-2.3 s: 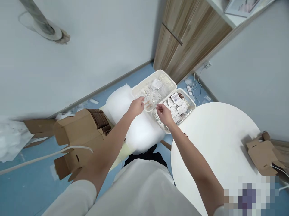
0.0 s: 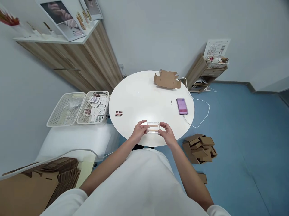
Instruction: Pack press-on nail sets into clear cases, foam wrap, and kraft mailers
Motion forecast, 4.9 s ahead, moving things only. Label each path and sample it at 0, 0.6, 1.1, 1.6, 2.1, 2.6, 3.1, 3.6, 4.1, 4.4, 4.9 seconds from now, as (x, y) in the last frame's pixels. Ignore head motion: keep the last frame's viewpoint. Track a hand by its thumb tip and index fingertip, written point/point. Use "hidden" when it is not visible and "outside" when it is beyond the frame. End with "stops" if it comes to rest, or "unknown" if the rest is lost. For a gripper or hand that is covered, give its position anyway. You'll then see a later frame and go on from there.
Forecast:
left hand: (149, 126)/(147, 122) (145, 123)/(146, 120) (148, 134)/(150, 119) (147, 133)/(148, 119) (148, 133)/(149, 120) (145, 128)/(146, 120) (143, 128)/(144, 123) (143, 128)/(143, 123) (146, 129)/(147, 126) (147, 127)/(147, 124) (150, 126)/(149, 122)
right hand: (159, 130)/(160, 124) (152, 134)/(152, 127) (154, 135)/(155, 128) (153, 134)/(155, 127) (153, 134)/(156, 127) (155, 123)/(156, 121) (154, 119)/(155, 119) (154, 129)/(155, 126) (154, 133)/(156, 129) (155, 130)/(156, 126) (157, 129)/(157, 124)

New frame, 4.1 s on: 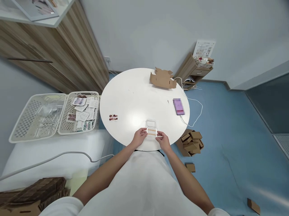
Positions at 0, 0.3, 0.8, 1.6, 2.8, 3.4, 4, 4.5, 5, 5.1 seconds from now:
clear plastic hinged case: (152, 131) (151, 128) (151, 126) stops
card of red press-on nails: (113, 118) (113, 118) (113, 118) (113, 118) (113, 119) (131, 122) (152, 129) (152, 126) stops
left hand: (147, 133)/(147, 129) (147, 131)/(147, 127) (149, 129)/(148, 124) (134, 127)/(133, 122) (110, 122)/(111, 114) (127, 128)/(127, 117) (150, 134)/(150, 125) (149, 131)/(149, 122) stops
right hand: (156, 137)/(157, 132) (156, 133)/(156, 128) (157, 131)/(156, 126) (155, 126)/(157, 121) (118, 122)/(117, 114) (135, 127)/(135, 116) (156, 134)/(156, 124) (155, 130)/(154, 122) stops

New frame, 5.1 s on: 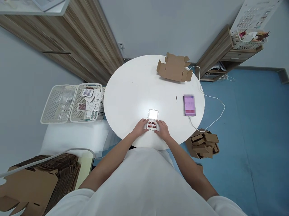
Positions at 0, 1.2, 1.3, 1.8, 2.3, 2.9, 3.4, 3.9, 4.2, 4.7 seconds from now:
clear plastic hinged case: (152, 122) (151, 124) (151, 125) (150, 126) (134, 126) (120, 127) (124, 127) (138, 126) (145, 128) (146, 128)
card of red press-on nails: (152, 125) (151, 126) (151, 126) (150, 127) (134, 128) (119, 128) (123, 128) (137, 127) (145, 129) (146, 128)
left hand: (148, 130)/(150, 120) (147, 130)/(149, 125) (147, 130)/(147, 124) (144, 131)/(144, 126) (127, 133)/(128, 128) (112, 132)/(116, 127) (115, 131)/(119, 126) (129, 130)/(132, 126) (135, 132)/(139, 129) (139, 134)/(140, 137)
right hand: (155, 131)/(156, 121) (156, 130)/(157, 123) (156, 131)/(157, 124) (156, 129)/(156, 124) (140, 116)/(139, 114) (123, 129)/(124, 125) (128, 133)/(131, 128) (144, 131)/(148, 129) (152, 133)/(154, 131) (152, 133)/(154, 131)

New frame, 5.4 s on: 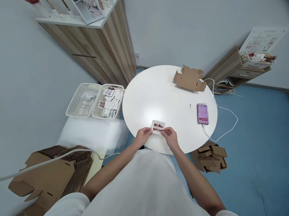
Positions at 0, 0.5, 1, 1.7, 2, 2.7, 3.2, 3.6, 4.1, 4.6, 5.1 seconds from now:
clear plastic hinged case: (158, 127) (133, 116) (130, 113) (129, 110) stops
card of red press-on nails: (158, 127) (133, 117) (130, 113) (129, 110) stops
white foam wrap sheet: (91, 133) (91, 133) (91, 133) (91, 133) (91, 133) (91, 133) (91, 133) (91, 133) (87, 131) (81, 132) (88, 118)
left hand: (152, 131)/(152, 130) (130, 122)/(128, 116) (129, 120)/(125, 113) (129, 120)/(124, 113) (128, 129)/(126, 123) (114, 153)/(113, 149) (104, 149)/(100, 143) (103, 144)/(98, 138) (103, 143)/(97, 138) (92, 140)/(92, 140) (109, 132)/(100, 132)
right hand: (162, 131)/(164, 131) (135, 120)/(138, 118) (131, 117)/(134, 113) (129, 118)/(134, 111) (134, 127)/(137, 119) (125, 142)/(124, 139) (105, 141)/(104, 135) (100, 134)/(101, 129) (100, 131)/(96, 130) (89, 135)/(82, 133) (114, 124)/(109, 118)

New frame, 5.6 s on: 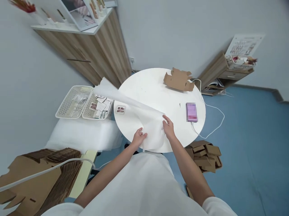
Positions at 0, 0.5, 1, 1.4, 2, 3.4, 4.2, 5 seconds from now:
clear plastic hinged case: (121, 109) (121, 109) (121, 109) (121, 109) (121, 109) (133, 115) (156, 132) (151, 137)
card of red press-on nails: (121, 109) (121, 109) (121, 109) (121, 109) (121, 109) (133, 115) (156, 132) (151, 137)
white foam wrap sheet: (140, 112) (157, 112) (155, 114) (155, 115) (155, 115) (155, 115) (155, 115) (157, 114)
left hand: (146, 133)/(141, 128) (146, 132)/(141, 125) (145, 133)/(145, 125) (145, 135)/(145, 127) (124, 121)/(121, 115) (129, 118)/(132, 114) (149, 134)/(152, 131) (144, 145)/(146, 142)
right hand: (164, 122)/(163, 116) (169, 129)/(169, 123) (164, 133)/(163, 127) (163, 137)/(162, 131) (142, 123)/(142, 118) (141, 120)/(140, 114) (161, 137)/(156, 131) (158, 143)/(156, 143)

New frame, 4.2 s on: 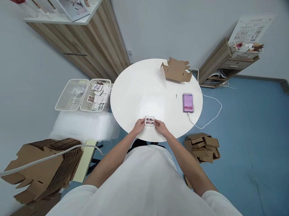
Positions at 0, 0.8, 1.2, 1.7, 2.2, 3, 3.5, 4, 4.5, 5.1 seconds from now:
clear plastic hinged case: (150, 121) (144, 126) (144, 126) (144, 126) (143, 126) (142, 126) (144, 124) (142, 125) (140, 129) (144, 122)
card of red press-on nails: (150, 121) (145, 126) (145, 126) (145, 126) (143, 126) hidden hidden hidden hidden hidden
white foam wrap sheet: (153, 108) (154, 106) (153, 107) (154, 105) (153, 105) (154, 112) (152, 114) (153, 115) (150, 118) (151, 118)
left hand: (145, 124)/(148, 122) (139, 134)/(142, 132) (137, 134)/(140, 134) (137, 125)/(140, 121) (142, 132)/(145, 128) (143, 126)/(144, 125) (140, 122)/(141, 116) (141, 131)/(146, 125) (142, 132)/(143, 128) (136, 122)/(136, 114)
right hand: (156, 127)/(152, 121) (153, 133)/(151, 133) (154, 140)/(153, 138) (157, 129)/(156, 129) (149, 134)/(149, 129) (150, 125)/(151, 126) (153, 123)/(154, 120) (148, 132)/(148, 127) (147, 132)/(148, 130) (161, 124)/(165, 120)

